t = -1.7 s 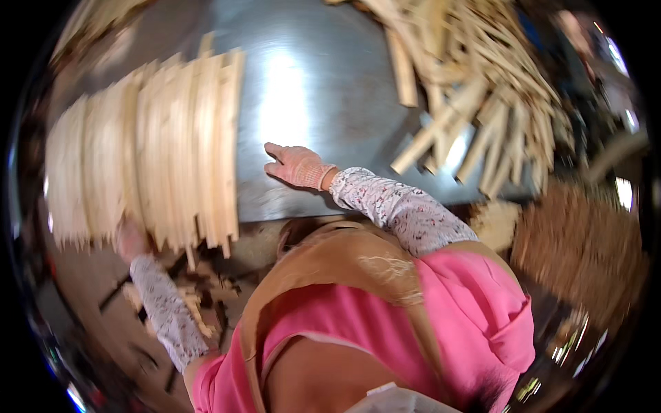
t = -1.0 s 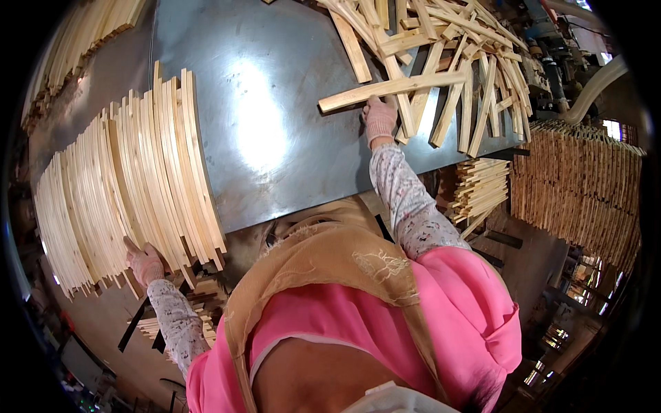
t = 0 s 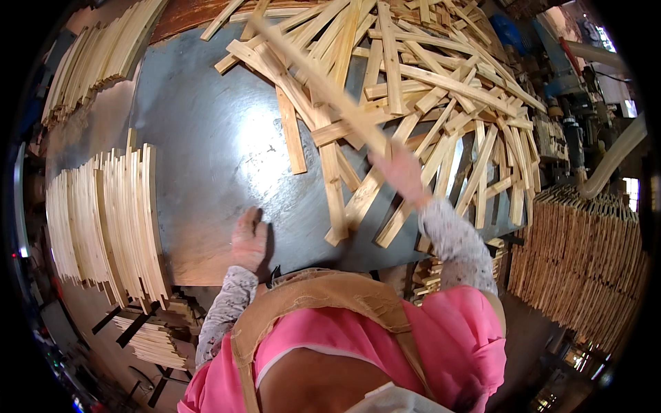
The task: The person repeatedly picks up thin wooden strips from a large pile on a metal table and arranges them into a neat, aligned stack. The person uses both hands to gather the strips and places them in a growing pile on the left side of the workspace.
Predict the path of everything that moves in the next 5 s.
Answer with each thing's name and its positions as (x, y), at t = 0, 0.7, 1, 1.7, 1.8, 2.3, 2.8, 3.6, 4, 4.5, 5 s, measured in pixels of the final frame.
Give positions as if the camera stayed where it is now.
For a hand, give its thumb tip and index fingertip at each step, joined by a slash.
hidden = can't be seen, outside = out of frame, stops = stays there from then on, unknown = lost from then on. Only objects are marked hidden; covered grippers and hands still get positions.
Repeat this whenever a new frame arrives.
pale wooden strip: (320, 85) (257, 138) (255, 174) (224, 172) (202, 168) (146, 227) (146, 227) hidden hidden hidden hidden
pale wooden strip: (390, 57) (376, 80) (248, 138) (214, 149) (200, 153) (145, 226) (145, 226) hidden hidden hidden hidden
pale wooden strip: (327, 160) (327, 160) (327, 160) (327, 160) (291, 92) (269, 143) (223, 156) (140, 199) (240, 76) (319, 37) (294, 69)
pale wooden strip: hidden (300, 97) (300, 97) (300, 97) (300, 97) (300, 97) (259, 77) (170, 191) (155, 205) hidden hidden
pale wooden strip: (289, 122) (289, 122) (289, 122) (289, 122) (289, 122) (289, 122) (289, 122) (180, 192) (161, 204) hidden hidden
pale wooden strip: hidden hidden hidden hidden hidden hidden hidden hidden (280, 31) (274, 26) (260, 144)
pale wooden strip: hidden hidden hidden hidden hidden hidden hidden hidden hidden (325, 66) (295, 152)
pale wooden strip: hidden hidden hidden hidden hidden hidden hidden hidden (310, 51) (310, 51) (297, 134)
pale wooden strip: hidden hidden hidden hidden hidden hidden hidden hidden (309, 44) (344, 48) (320, 129)
left hand: (262, 224)/(255, 210) (279, 193)/(273, 185) (273, 195)/(261, 184) (266, 203)/(262, 191) (247, 216)/(244, 213) (243, 195)/(243, 189) (222, 195)/(227, 188) (144, 235)/(148, 222) (214, 143)/(217, 131) (265, 58)/(255, 62) (275, 192)/(276, 188)
right hand: (371, 155)/(385, 144) (366, 119)/(373, 108) (313, 187)/(307, 169) (247, 109)/(246, 117) (273, 129)/(287, 110) (273, 182)/(273, 174) (300, 113)/(310, 88) (192, 269)/(196, 256) (222, 139)/(232, 137) (337, 60)/(355, 65) (312, 170)/(324, 162)

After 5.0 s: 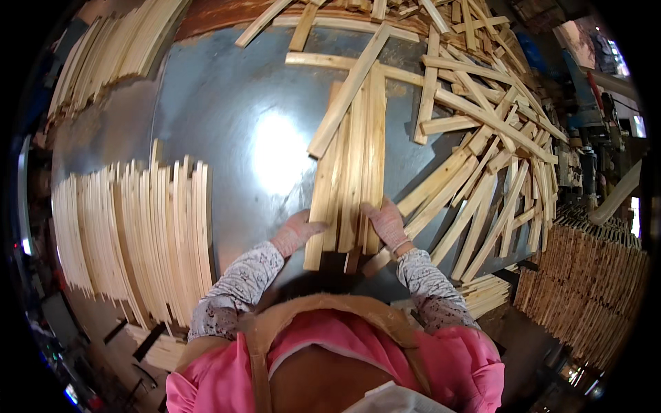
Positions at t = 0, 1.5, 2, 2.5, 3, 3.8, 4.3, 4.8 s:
pale wooden strip: (349, 91) (313, 150) (319, 174) (262, 214) (226, 241) hidden hidden hidden
pale wooden strip: (324, 181) (328, 235) (328, 235) (328, 235) (328, 235) (329, 196) (235, 218) (246, 217)
pale wooden strip: (359, 191) (352, 237) (352, 237) (352, 237) (352, 237) (352, 237) (352, 237) (343, 184)
pale wooden strip: (353, 165) (349, 176) (378, 208) (333, 203) (250, 217) (250, 229) (241, 216) (238, 209)
pale wooden strip: (375, 160) (370, 192) (390, 218) (268, 215) (229, 241) hidden hidden hidden
left hand: (327, 224)/(324, 217) (295, 218)/(289, 203) (295, 244)/(284, 214) (274, 291)/(257, 275) (259, 284)/(242, 271) (245, 291)/(251, 274) (253, 247)/(249, 237) (252, 292)/(225, 270)
right hand: (363, 202)/(372, 192) (368, 235)/(380, 213) (399, 235)/(369, 229) (325, 244)/(340, 223) (247, 286)/(262, 254) (337, 226)/(348, 209) (302, 250)/(307, 225) (369, 237)/(385, 216)

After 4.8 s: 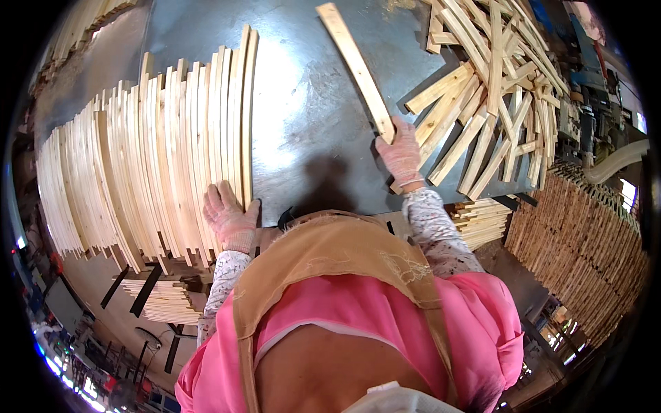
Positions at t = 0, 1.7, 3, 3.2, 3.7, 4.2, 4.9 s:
pale wooden strip: (248, 114) (250, 146) (250, 146) (250, 146) hidden hidden hidden
pale wooden strip: (357, 72) (230, 337) hidden hidden hidden hidden hidden
pale wooden strip: hidden hidden (377, 212) (341, 197) (267, 157) (317, 154) (317, 154)
pale wooden strip: (439, 116) (439, 116) (439, 116) (434, 114) (273, 156) (273, 137) (276, 159)
pale wooden strip: (459, 148) (459, 148) (459, 148) (459, 148) (459, 148) (477, 133) (405, 164)
left hand: (252, 205)/(222, 182) (235, 339)/(235, 334) (350, 187)/(338, 181) (317, 169)/(317, 165) (270, 173)/(244, 159) (285, 171)/(268, 145) (362, 211)/(357, 196)
right hand: (380, 137)/(395, 116) (267, 102)/(269, 91) (379, 150)/(387, 143) (408, 115)/(432, 114) (278, 219)/(281, 205) (450, 145)/(465, 152) (431, 147)/(431, 129)

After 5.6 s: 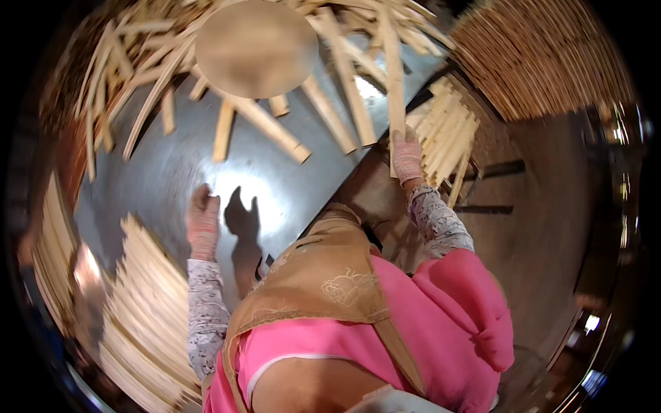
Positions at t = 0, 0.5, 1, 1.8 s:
pale wooden strip: (395, 88) (439, 120) hidden hidden
pale wooden strip: (260, 121) (309, 109) (311, 117) (199, 171)
left hand: (215, 198)/(207, 186) (323, 116)/(291, 99) (300, 175)/(279, 155) (225, 214)/(230, 215)
right hand: (395, 131)/(400, 125) (427, 140)/(428, 145) (445, 109)/(451, 105) (235, 225)/(235, 218)

